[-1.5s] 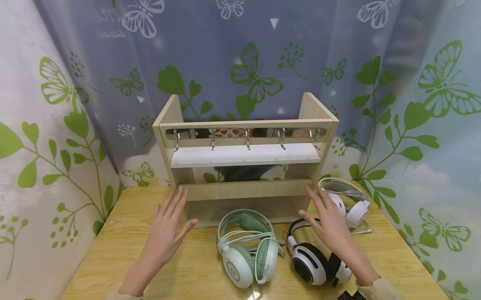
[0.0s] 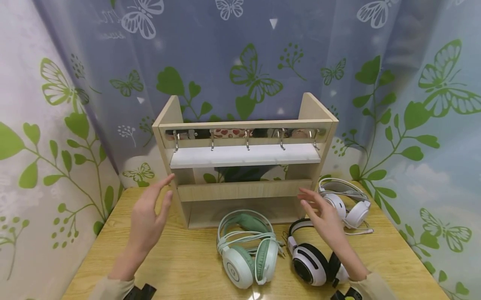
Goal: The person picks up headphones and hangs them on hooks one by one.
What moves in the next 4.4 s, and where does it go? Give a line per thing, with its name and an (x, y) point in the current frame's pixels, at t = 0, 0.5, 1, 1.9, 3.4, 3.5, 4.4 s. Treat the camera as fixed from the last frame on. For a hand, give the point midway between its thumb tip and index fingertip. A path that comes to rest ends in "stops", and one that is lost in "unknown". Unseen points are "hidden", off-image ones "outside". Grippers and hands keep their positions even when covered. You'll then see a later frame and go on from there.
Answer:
left hand: (176, 181) (166, 169) (161, 153) (164, 135) stops
right hand: (297, 193) (292, 196) (287, 197) (280, 200) (269, 203) (269, 203) (268, 211)

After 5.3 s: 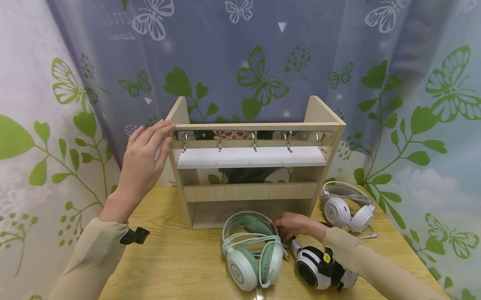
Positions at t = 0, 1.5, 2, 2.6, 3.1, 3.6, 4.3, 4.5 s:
right hand: (271, 222) (269, 217) (268, 217) (267, 215) (267, 215) (268, 213) stops

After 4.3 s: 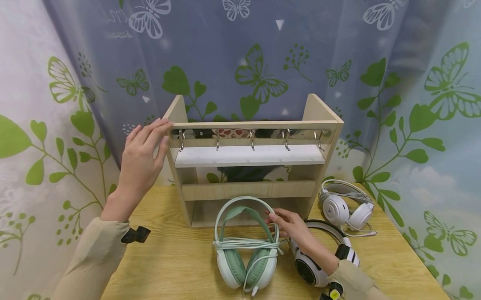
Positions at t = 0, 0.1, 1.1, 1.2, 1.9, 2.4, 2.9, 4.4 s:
mint green headphones: (246, 244) (246, 244) (245, 242) (245, 242) (243, 234) (242, 232) (242, 229) (234, 223)
right hand: (267, 210) (267, 210) (265, 208) (265, 208) (264, 201) (264, 198) (265, 195) (257, 188)

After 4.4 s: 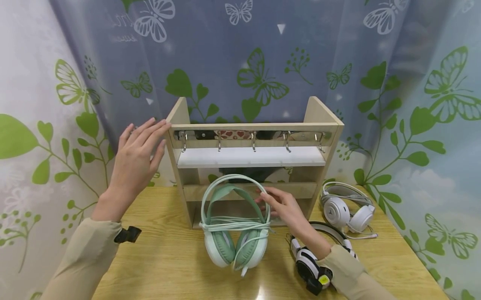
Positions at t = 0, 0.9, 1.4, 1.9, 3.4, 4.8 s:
mint green headphones: (235, 223) (226, 220) (221, 219) (217, 217) (208, 211) (203, 207)
right hand: (258, 189) (250, 186) (245, 185) (242, 183) (233, 176) (229, 171)

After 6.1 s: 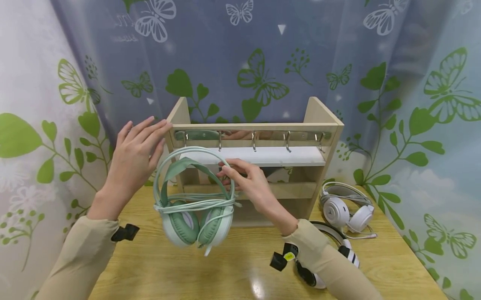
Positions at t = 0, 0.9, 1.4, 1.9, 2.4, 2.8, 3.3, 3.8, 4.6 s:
mint green headphones: (195, 200) (194, 198) (193, 196) (194, 193) stops
right hand: (222, 165) (221, 164) (219, 163) (219, 163) (220, 164) (221, 165) (223, 167) (228, 169) (249, 167)

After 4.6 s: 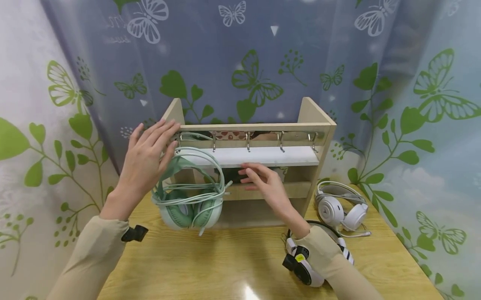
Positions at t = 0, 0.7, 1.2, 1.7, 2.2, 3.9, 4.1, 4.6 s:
right hand: (244, 167) (269, 168) (284, 171) (298, 178) (312, 185) (335, 223) stops

